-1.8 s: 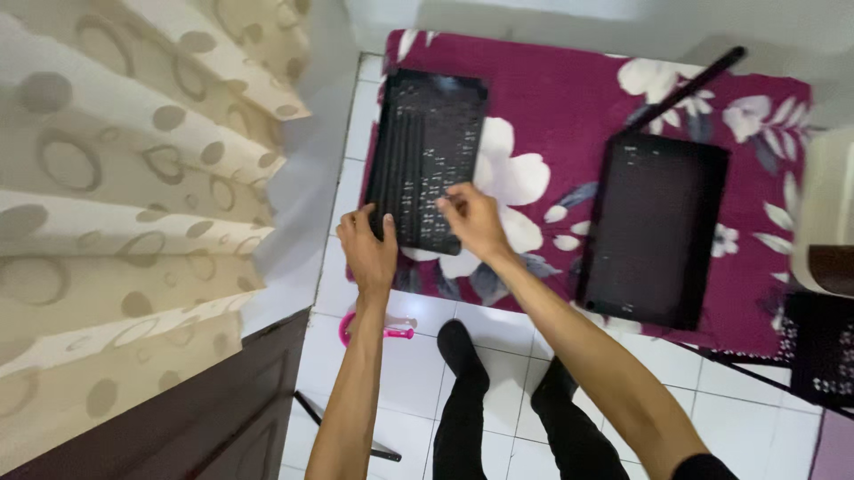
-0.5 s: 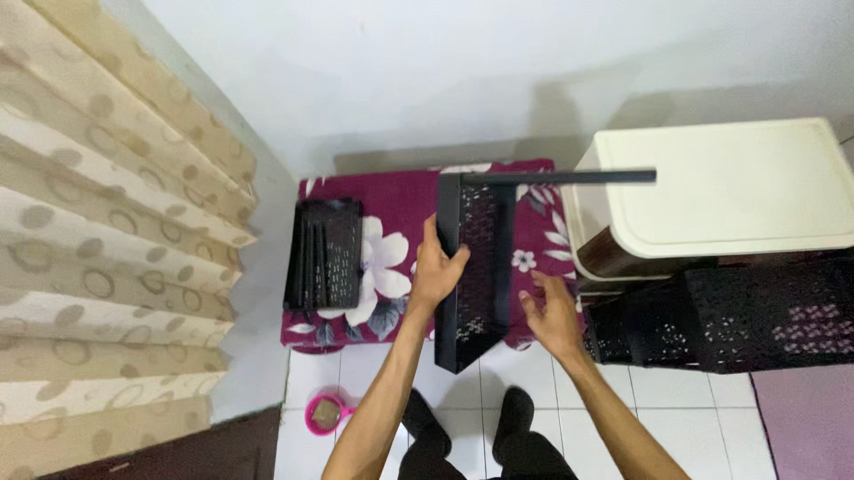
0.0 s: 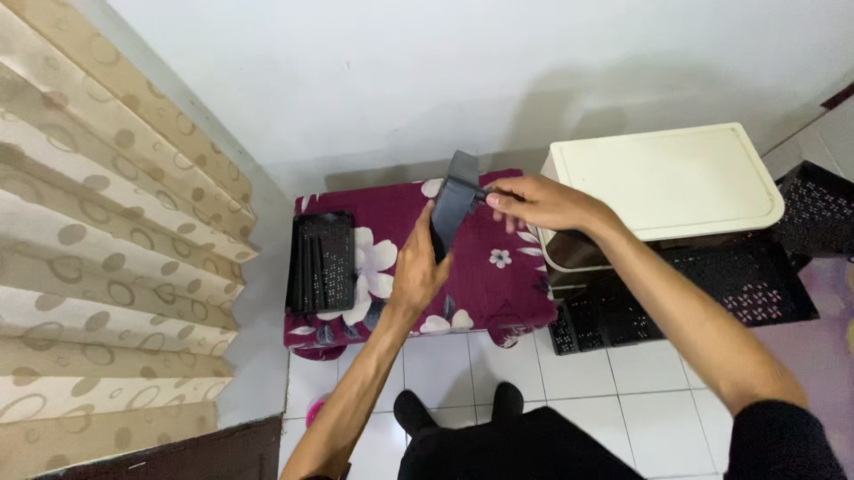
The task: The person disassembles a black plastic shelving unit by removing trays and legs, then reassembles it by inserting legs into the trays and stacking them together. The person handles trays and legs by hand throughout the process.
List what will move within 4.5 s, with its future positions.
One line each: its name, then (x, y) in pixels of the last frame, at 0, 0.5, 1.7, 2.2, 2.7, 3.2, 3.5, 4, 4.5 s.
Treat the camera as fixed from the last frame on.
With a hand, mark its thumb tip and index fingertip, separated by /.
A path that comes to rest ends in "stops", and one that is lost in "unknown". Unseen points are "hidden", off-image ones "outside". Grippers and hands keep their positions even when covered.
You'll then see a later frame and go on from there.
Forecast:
black perforated plastic tray: (452, 211) (455, 206) (449, 228) (442, 228) (449, 245) (452, 241) (447, 249) (429, 242) (454, 245)
black shelf leg rod: (527, 208) (531, 223) (539, 220) (556, 254) (555, 234) (547, 224) (549, 236) (561, 241) (540, 278)
left hand: (449, 251)/(427, 202) (448, 249)/(431, 198) (446, 244)/(433, 198) (442, 242)/(461, 201) (445, 240)/(461, 192) (446, 238)/(458, 190) (445, 243)/(461, 197) (390, 234)/(367, 182) (404, 231)/(376, 192)
right hand: (485, 198)/(489, 210) (483, 211)/(492, 213) (486, 204)/(508, 208) (490, 200)/(508, 231) (483, 194)/(503, 217) (490, 203)/(513, 213) (490, 201)/(512, 223) (519, 204)/(524, 218) (509, 264)/(513, 251)

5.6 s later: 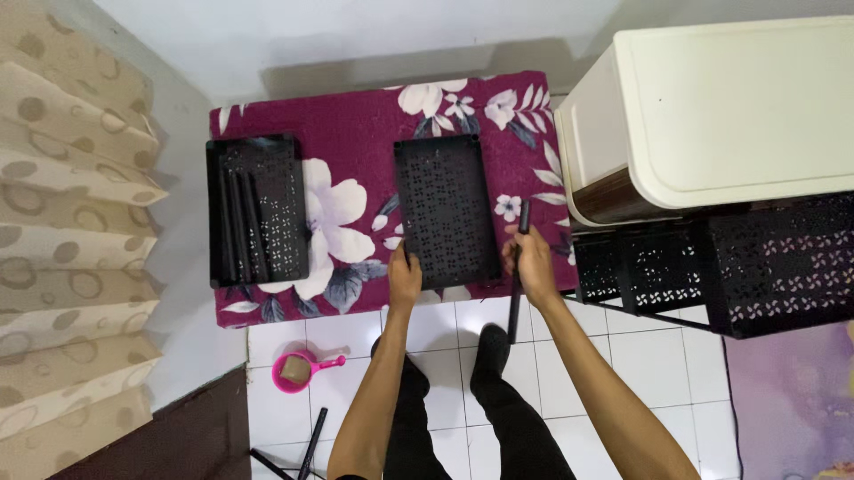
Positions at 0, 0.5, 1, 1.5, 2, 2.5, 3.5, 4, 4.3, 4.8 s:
black perforated plastic tray: (258, 211) (258, 211) (258, 211) (258, 211) (254, 200) (252, 201) (515, 243) (843, 306) outside outside
black shelf leg rod: (518, 272) (433, 243) (287, 213) (266, 211) (267, 213) (257, 216) hidden hidden hidden hidden
bunch of black leg rods: (237, 225) (237, 225) (237, 225) (237, 225) (237, 225) (234, 220) (493, 281) (823, 346) outside outside
left hand: (410, 253)/(405, 238) (433, 289)/(432, 277) (299, 278)/(295, 268) (205, 265)/(193, 259) (224, 264)/(216, 257) (215, 265)/(218, 258) (465, 348)/(448, 300) (768, 399)/(755, 356) (849, 375)/(837, 326) outside
right hand: (520, 234)/(508, 229) (430, 214)/(428, 196) (292, 247)/(303, 247) (267, 229)/(281, 231) (265, 232)/(281, 226) (300, 237)/(305, 231) (606, 321)/(610, 318) outside outside outside

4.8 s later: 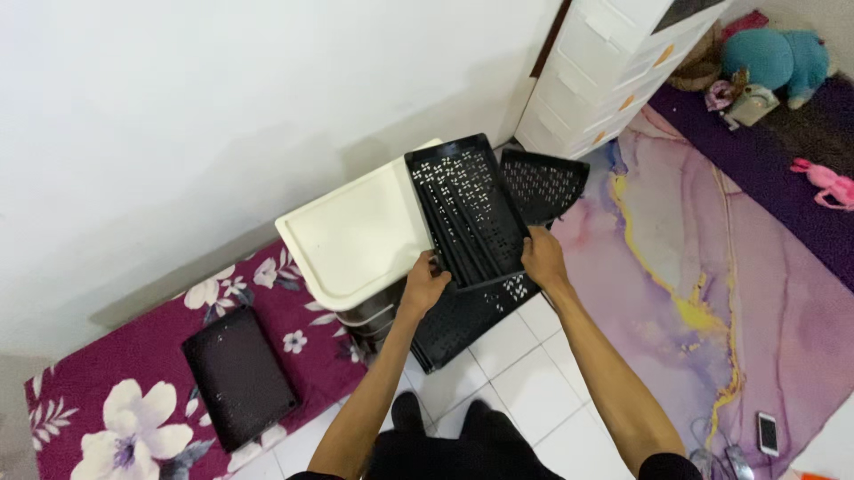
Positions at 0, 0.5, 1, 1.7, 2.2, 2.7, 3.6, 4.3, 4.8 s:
black perforated plastic tray: (467, 212) (441, 180) (425, 190) (428, 190) (412, 184) stops
black perforated plastic tray: (240, 377) (240, 377) (240, 377) (240, 377) (240, 377) (240, 377) (235, 370) (326, 243) (416, 180)
bunch of black leg rods: (455, 236) (438, 196) (424, 206) (424, 208) (406, 204) (406, 204) (406, 204) (406, 204) hidden
left hand: (448, 273)/(435, 250) (442, 233)/(427, 218) (427, 238)/(413, 226) (427, 236)/(410, 224) (390, 271)/(378, 265) (241, 421)/(233, 415) (206, 440)/(203, 428) (324, 319)/(309, 307) (414, 231)/(399, 223)
right hand: (527, 237)/(525, 228) (499, 186)/(496, 181) (482, 188)/(479, 184) (481, 192)/(479, 187) (445, 212)/(442, 204) (275, 373)/(275, 369) (277, 390)/(278, 383) (398, 263)/(394, 250) (475, 189)/(475, 187)

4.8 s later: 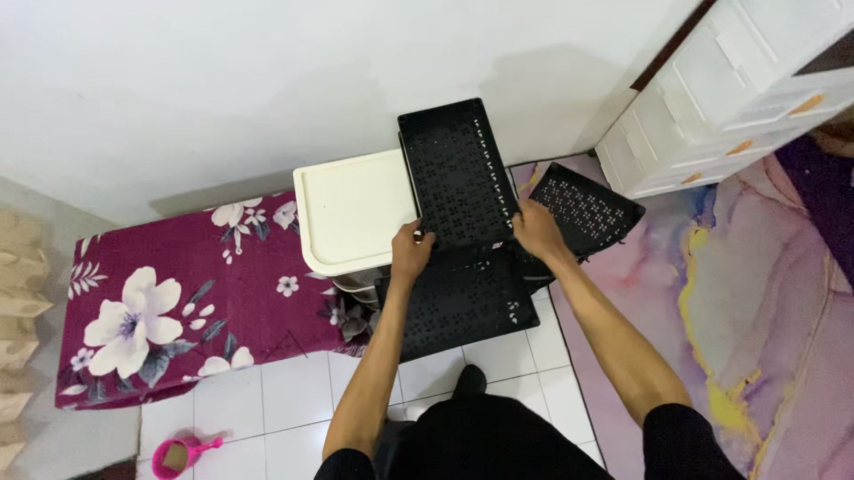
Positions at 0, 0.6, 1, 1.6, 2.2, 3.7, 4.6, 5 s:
black perforated plastic tray: (458, 177) (451, 176) (452, 179) (399, 150) stops
black multi-tier shelving rack: (460, 303) (460, 303) (460, 303) (460, 303) (465, 310) (102, 468) outside outside
left hand: (432, 234)/(421, 219) (424, 231)/(416, 218) (425, 234)/(416, 223) (385, 295)/(376, 288) (398, 354)/(393, 347) outside outside outside
right hand: (518, 212)/(519, 210) (508, 212)/(511, 211) (507, 212)/(509, 204) (532, 275)/(535, 267) (536, 325)/(539, 324) (170, 472)/(211, 422) unknown

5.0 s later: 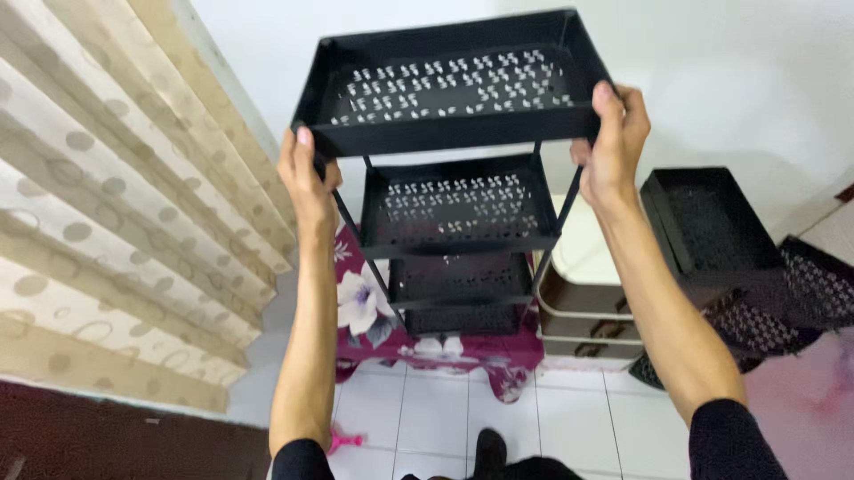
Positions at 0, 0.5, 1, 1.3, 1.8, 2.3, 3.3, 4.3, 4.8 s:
black multi-tier shelving rack: (456, 207) (439, 184) (424, 190) (413, 187) (396, 185) (400, 190) (497, 184) (503, 171) (469, 191)
left hand: (303, 129)/(319, 141) (313, 135)/(324, 117) (336, 155)/(333, 147) (341, 160)/(348, 160) (338, 159)/(346, 177) (344, 160)/(344, 183) (589, 114)/(557, 112) (580, 109)/(552, 107) (368, 170)/(328, 158)
right hand: (606, 86)/(599, 96) (585, 103)/(581, 110) (464, 107)/(491, 68) (323, 150)/(302, 112) (327, 152)/(305, 122) (328, 152)/(301, 107) (608, 139)/(585, 148) (622, 123)/(577, 152) (629, 122)/(590, 135)

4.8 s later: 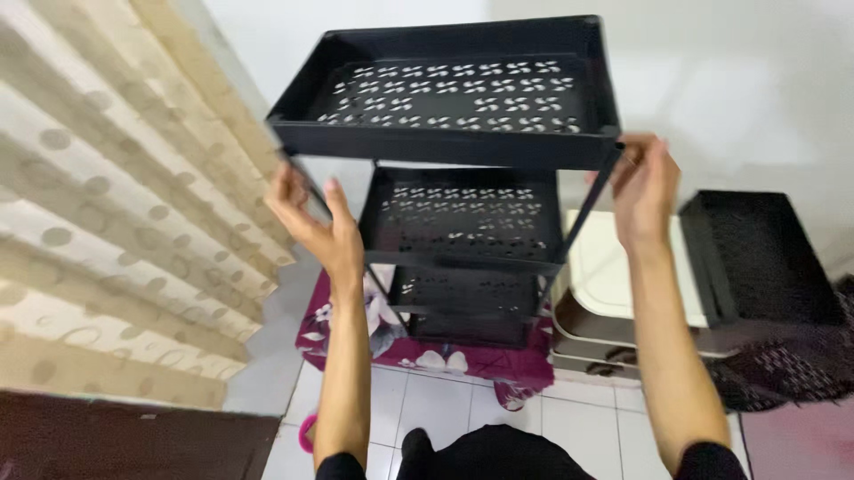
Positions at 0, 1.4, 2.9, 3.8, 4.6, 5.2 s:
black multi-tier shelving rack: (456, 207) (421, 191) (458, 181) (427, 183) (441, 184) (435, 183)
left hand: (344, 175)/(299, 160) (322, 144)/(326, 132) (383, 200)/(391, 197) (460, 140)/(422, 132) (470, 123)/(435, 115) (453, 131)/(431, 89)
right hand: (657, 137)/(609, 145) (467, 255)/(458, 242) (516, 220)/(504, 219) (503, 163)/(477, 171) (514, 159)/(490, 188) (510, 160)/(486, 169)

